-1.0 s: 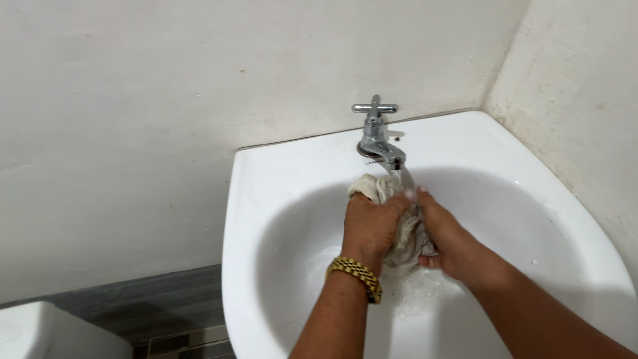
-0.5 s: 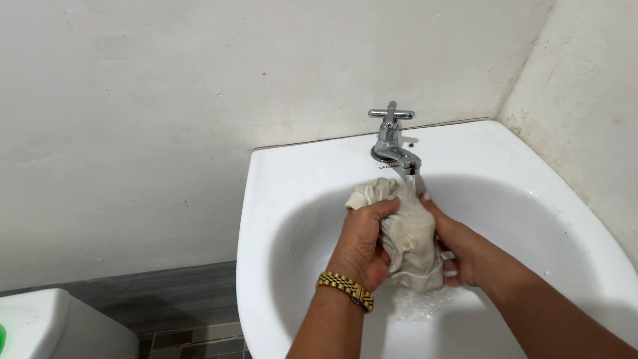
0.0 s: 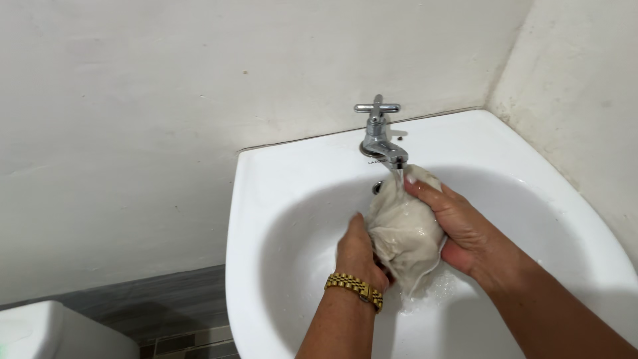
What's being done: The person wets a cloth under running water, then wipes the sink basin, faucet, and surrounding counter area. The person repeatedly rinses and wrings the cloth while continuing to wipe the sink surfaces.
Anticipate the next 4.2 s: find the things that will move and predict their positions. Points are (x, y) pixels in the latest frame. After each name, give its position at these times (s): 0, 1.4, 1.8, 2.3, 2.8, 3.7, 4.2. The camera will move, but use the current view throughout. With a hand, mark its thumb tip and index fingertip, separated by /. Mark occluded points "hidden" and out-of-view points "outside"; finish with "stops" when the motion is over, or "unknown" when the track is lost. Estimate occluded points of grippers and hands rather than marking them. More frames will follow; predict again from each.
off-white cloth: (405, 231) (401, 240) (405, 235) (410, 226) (390, 203) (404, 220) (392, 220)
left hand: (358, 211)/(392, 213) (377, 185)/(393, 209) (390, 177)/(397, 195) (401, 190)/(394, 186) (361, 197)/(368, 198) (388, 173)/(397, 182) (362, 185)/(367, 210)
right hand: (409, 180)/(396, 181) (392, 180)/(387, 198) (404, 181)/(390, 197) (426, 183)/(406, 205) (365, 205)/(383, 200) (415, 182)/(378, 212) (372, 189)/(388, 198)

